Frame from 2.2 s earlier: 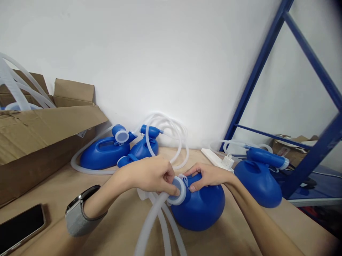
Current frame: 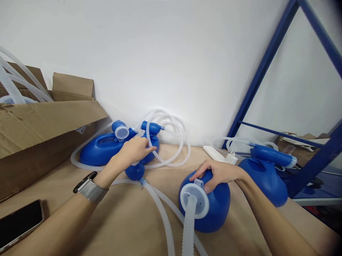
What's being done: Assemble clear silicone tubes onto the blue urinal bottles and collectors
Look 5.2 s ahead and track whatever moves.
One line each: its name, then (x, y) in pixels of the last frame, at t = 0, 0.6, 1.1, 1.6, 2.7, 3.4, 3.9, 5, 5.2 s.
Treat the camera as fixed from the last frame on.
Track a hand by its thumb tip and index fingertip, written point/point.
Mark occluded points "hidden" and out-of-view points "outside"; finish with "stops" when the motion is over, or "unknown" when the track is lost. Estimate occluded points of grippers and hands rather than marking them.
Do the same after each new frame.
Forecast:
blue urinal bottle: (208, 203) (208, 203) (209, 204) (213, 190) (217, 196) stops
blue collector cup with handle: (135, 170) (127, 164) (147, 149) (164, 144) (154, 155) (154, 155) (158, 148) (165, 157) (185, 141)
clear corrugated tube: (167, 201) (167, 201) (128, 179) (138, 168) (107, 195) (112, 184) (132, 164) (142, 176) (144, 180)
translucent lid with strap: hidden hidden hidden hidden (112, 156) (131, 146) (137, 140) (146, 140) (179, 116)
left hand: (157, 148)/(147, 152) (127, 151)/(121, 148) (150, 145)/(143, 136) (167, 142)/(160, 125) (149, 103)/(146, 117) (148, 103)/(148, 121) (152, 106)/(149, 119) (139, 85)/(154, 121) (176, 135)/(180, 110)
right hand: (206, 196)/(189, 182) (205, 195)/(189, 182) (206, 196)/(189, 181) (201, 174)/(194, 163) (157, 176)/(150, 141) (155, 169)/(146, 142) (156, 160)/(152, 145) (161, 143)/(161, 130) (196, 116)/(187, 122)

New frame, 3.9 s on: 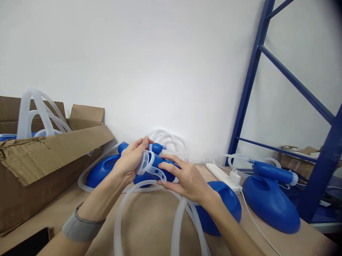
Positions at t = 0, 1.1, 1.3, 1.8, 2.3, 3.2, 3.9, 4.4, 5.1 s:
blue collector cup with handle: (160, 169) (166, 178) (182, 164) (180, 170) (178, 168) (171, 162) (170, 175) (170, 173) (165, 171)
clear corrugated tube: (139, 186) (149, 195) (148, 199) (141, 235) (136, 235) (154, 188) (155, 199) (159, 195) (155, 196)
translucent lid with strap: (143, 163) (151, 164) (170, 148) (177, 162) (175, 162) (163, 148) (166, 156) (171, 158) (164, 155)
left hand: (155, 135)/(152, 144) (146, 123)/(156, 147) (174, 161)/(176, 139) (189, 179)/(195, 161) (188, 181)/(179, 151) (174, 164)/(176, 141) (173, 155)/(170, 160) (169, 155)/(169, 157) (172, 154)/(166, 159)
right hand: (159, 181)/(156, 167) (163, 166)/(163, 154) (189, 144)/(183, 146) (191, 149)/(179, 155) (185, 150)/(175, 145) (188, 150)/(179, 151) (177, 155)/(174, 164) (175, 160)/(172, 161) (174, 162)/(168, 158)

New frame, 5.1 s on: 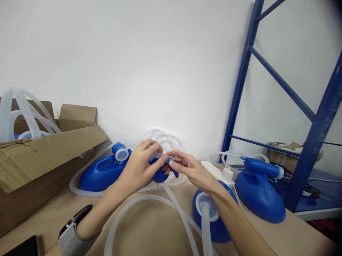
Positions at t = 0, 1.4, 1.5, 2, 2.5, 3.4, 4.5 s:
blue collector cup with handle: (160, 171) (166, 183) (167, 184) (172, 189) (166, 209) stops
translucent lid with strap: (156, 155) (158, 166) (155, 171) (174, 173) (168, 179) stops
blue urinal bottle with collector and tube: (103, 174) (103, 174) (103, 174) (102, 174) (106, 170) (117, 167) (119, 169)
left hand: (166, 154)/(161, 158) (165, 175)/(167, 165) (160, 182)/(164, 168) (130, 159)/(129, 148) (115, 162)/(119, 154) (122, 156)/(109, 160) (135, 159)/(134, 155)
right hand: (168, 161)/(162, 157) (165, 167)/(161, 154) (166, 171)/(161, 159) (168, 178)/(167, 166) (189, 187)/(182, 171) (204, 175)/(198, 161) (175, 182)/(163, 154)

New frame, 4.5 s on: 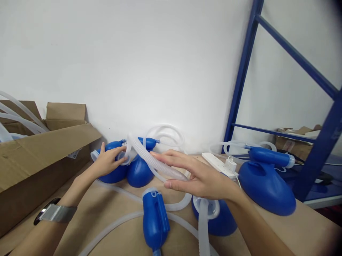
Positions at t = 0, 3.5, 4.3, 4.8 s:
blue urinal bottle: (218, 212) (209, 184) (200, 164) (199, 161)
blue collector cup with handle: (156, 219) (156, 219) (203, 186) (216, 177)
clear corrugated tube: (128, 216) hidden hidden (144, 193)
blue urinal bottle with collector and tube: (112, 168) (101, 169) stops
right hand: (164, 186)/(149, 152) (199, 180)/(187, 166) (201, 159)/(194, 153) (217, 151)/(211, 147)

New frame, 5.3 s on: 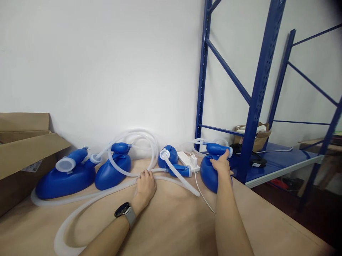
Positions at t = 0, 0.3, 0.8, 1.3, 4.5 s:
clear corrugated tube: (118, 188) (107, 191) (98, 190) (36, 205) (36, 205)
blue urinal bottle: (212, 173) (224, 159) (189, 148) (127, 177) (72, 238)
blue collector cup with handle: (217, 149) (235, 130) (198, 96) (132, 137) (111, 185)
translucent lid with strap: (230, 151) (256, 133) hidden hidden (52, 216)
clear corrugated tube: (199, 142) (202, 125) (149, 101) (93, 183) (120, 197)
left hand: (151, 178)/(150, 177) (157, 181)/(160, 177) (170, 216)/(174, 200) (65, 213)/(45, 236) (91, 178)/(91, 181)
right hand: (209, 158)/(228, 150) (229, 141)/(249, 133) (206, 125)/(210, 109) (151, 148)/(148, 139) (110, 191)/(110, 172)

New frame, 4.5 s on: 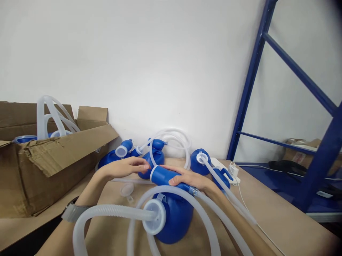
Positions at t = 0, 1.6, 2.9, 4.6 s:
blue collector cup with handle: (168, 178) (173, 183) (166, 174) (166, 174)
clear corrugated tube: (174, 191) (182, 198) (180, 184) (181, 189)
left hand: (150, 167)/(147, 170) (152, 165)/(151, 170) (162, 182)/(158, 171) (169, 184)/(159, 177)
right hand: (169, 183)/(160, 166) (192, 197)/(191, 186) (191, 168)/(198, 176) (173, 174)/(188, 176)

